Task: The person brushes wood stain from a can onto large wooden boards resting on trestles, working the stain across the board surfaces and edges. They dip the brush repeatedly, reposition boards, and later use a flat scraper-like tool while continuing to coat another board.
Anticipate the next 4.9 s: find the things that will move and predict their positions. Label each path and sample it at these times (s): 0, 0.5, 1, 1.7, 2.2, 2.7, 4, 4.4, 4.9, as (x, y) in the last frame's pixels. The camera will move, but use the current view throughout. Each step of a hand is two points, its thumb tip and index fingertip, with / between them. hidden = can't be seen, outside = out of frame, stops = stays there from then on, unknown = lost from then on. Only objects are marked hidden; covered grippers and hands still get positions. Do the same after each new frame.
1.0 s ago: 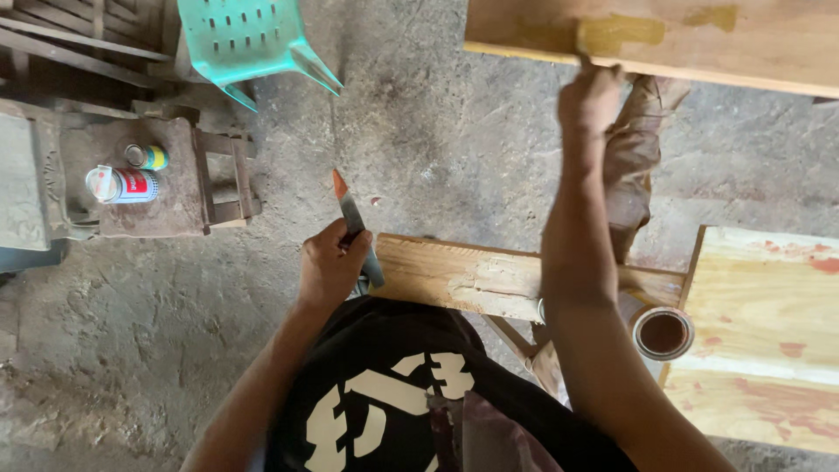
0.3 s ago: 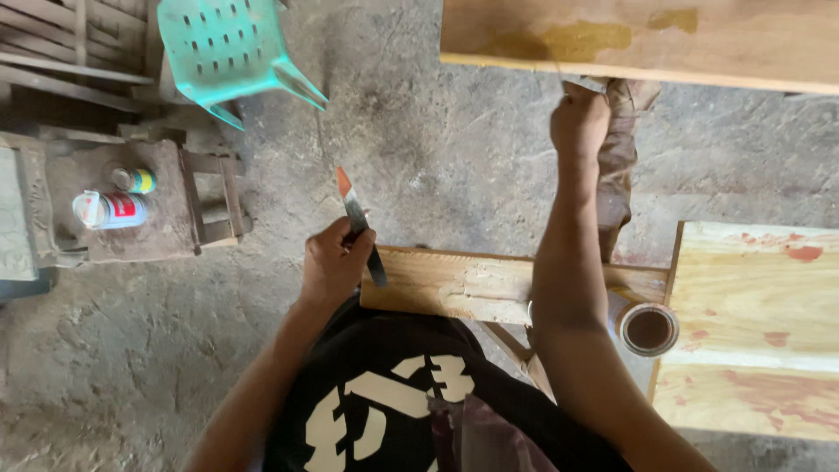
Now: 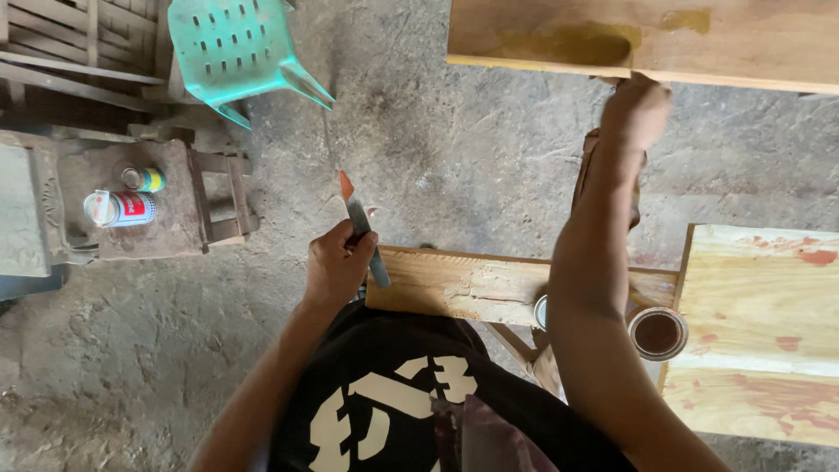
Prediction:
metal blade with orange tip: (362, 226) (362, 226) (364, 227) (232, 155) (236, 110) outside outside outside outside
small flat stained scraper: (629, 66) (598, 58) (559, 50) (483, 66) (505, 63) (493, 65) (531, 91) (523, 102) (510, 98)
left hand: (373, 235)/(368, 240) (373, 233)/(369, 238) (373, 236)/(367, 243) (247, 165)/(237, 172) (244, 121)/(229, 125) (235, 18)/(225, 26) outside outside outside
right hand: (612, 74)/(610, 70) (602, 64)/(596, 53) (591, 68)/(577, 50) (495, 102)/(493, 82) (514, 100)/(506, 75) (500, 97)/(491, 83) (524, 130)/(526, 108) (519, 127)/(515, 111) (532, 128)/(529, 117)

